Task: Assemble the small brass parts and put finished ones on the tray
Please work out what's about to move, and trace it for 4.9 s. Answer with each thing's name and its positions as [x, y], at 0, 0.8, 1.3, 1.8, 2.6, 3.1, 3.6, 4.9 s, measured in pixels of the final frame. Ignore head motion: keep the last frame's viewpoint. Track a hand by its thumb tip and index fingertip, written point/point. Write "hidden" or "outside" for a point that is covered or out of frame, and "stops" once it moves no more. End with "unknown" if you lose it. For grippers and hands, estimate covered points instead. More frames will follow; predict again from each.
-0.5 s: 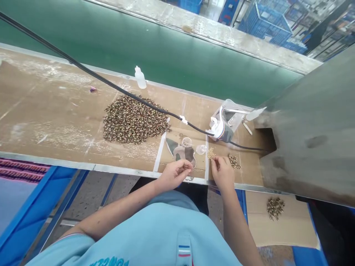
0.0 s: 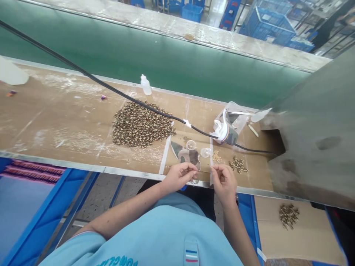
left hand: [198, 173]/[197, 172] [203, 170]/[199, 172] [201, 172]/[200, 173] [202, 171]/[199, 173] [198, 172]/[200, 174] [202, 175]/[197, 173] [205, 177]/[197, 172] [143, 146]/[148, 145]
right hand: [214, 168]/[212, 169] [202, 173]/[199, 172] [202, 173]/[199, 173] [203, 171]/[200, 173] [202, 173]/[199, 174] [198, 171]/[195, 170] [195, 170]/[194, 168] [204, 172]/[205, 170]

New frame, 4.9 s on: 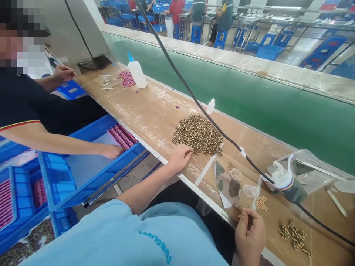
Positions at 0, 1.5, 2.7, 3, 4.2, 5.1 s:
small brass part: hidden [200, 153] [233, 192] [232, 191] [235, 198] [235, 200]
left hand: [192, 153]/[194, 153] [201, 154]/[201, 156] [233, 196]/[232, 191] [232, 196]/[232, 191] [238, 199]/[232, 195] [237, 201]/[231, 197]
right hand: [243, 213]/[242, 210] [243, 210]/[243, 210] [261, 193]/[260, 196] [259, 191]/[259, 197] [248, 203]/[246, 205] [238, 202]/[235, 206]

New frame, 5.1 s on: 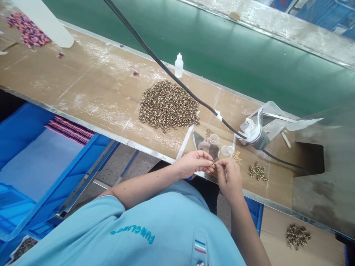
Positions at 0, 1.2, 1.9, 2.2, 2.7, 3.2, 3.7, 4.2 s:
small brass part: [215, 163] [213, 168] [204, 161] [194, 149] [193, 149] [199, 151] stops
left hand: [216, 164]/[211, 161] [209, 171]/[211, 169] [201, 163]/[204, 163] [193, 151]/[192, 150] [191, 151]/[193, 150] [195, 152]/[199, 154] [198, 152]/[199, 153] [198, 153]/[199, 153]
right hand: [218, 164]/[215, 167] [218, 174]/[216, 171] [219, 171]/[218, 167] [209, 169]/[210, 164] [202, 157]/[202, 153] [208, 158]/[203, 151] [208, 158]/[200, 152] [209, 158]/[201, 152]

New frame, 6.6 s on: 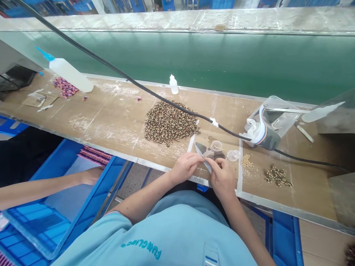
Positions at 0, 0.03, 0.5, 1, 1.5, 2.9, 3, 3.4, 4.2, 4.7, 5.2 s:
small brass part: [204, 159] [204, 159] [205, 159] [203, 159] [203, 159] [201, 158] [201, 158] [204, 160] [206, 168] [208, 169] [278, 177]
left hand: [199, 161]/[205, 162] [199, 161]/[205, 162] [200, 160]/[204, 162] [201, 161]/[202, 160] [201, 161]/[202, 160] [203, 159]/[198, 157] [202, 159]/[198, 156] [205, 161]/[201, 160] [203, 169]/[206, 168] stops
right hand: [215, 165]/[205, 158] [215, 165]/[205, 159] [215, 165]/[205, 159] [214, 166]/[206, 160] [214, 166]/[204, 160] [214, 167]/[206, 161] [215, 167]/[206, 160] [214, 166]/[205, 162] [210, 171]/[207, 170] [214, 173]/[211, 171] [281, 181]/[279, 178]

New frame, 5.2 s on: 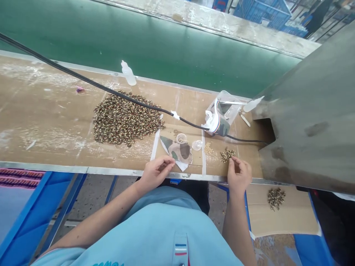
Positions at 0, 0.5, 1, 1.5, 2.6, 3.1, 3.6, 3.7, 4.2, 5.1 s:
small bunch of assembled brass parts: [227, 155] [225, 156] [231, 152] hidden [270, 195] [273, 196] stops
few assembled brass pieces: hidden hidden hidden hidden [237, 157] [237, 157] [237, 157] [237, 157] [235, 152] [256, 184]
right hand: [232, 160]/[232, 158] [217, 155]/[221, 147] [222, 151]/[226, 145] [228, 148]/[230, 153] [279, 177]/[270, 186] unknown

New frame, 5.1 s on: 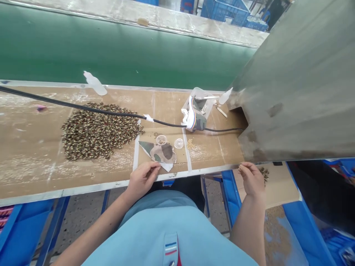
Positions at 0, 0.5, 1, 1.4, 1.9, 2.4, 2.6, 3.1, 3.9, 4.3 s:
few assembled brass pieces: [240, 168] [255, 182] hidden hidden hidden hidden hidden hidden hidden hidden
left hand: [157, 169]/[160, 168] [158, 167]/[161, 167] [150, 167]/[154, 166] [109, 163]/[106, 160] [108, 159]/[110, 158] [109, 159]/[110, 158] [105, 159]/[110, 158] [102, 162]/[108, 155] [94, 160]/[102, 155] [99, 154]/[97, 152]
right hand: [239, 165]/[240, 165] [251, 180]/[251, 180] [202, 155]/[205, 153] [195, 153]/[199, 152] stops

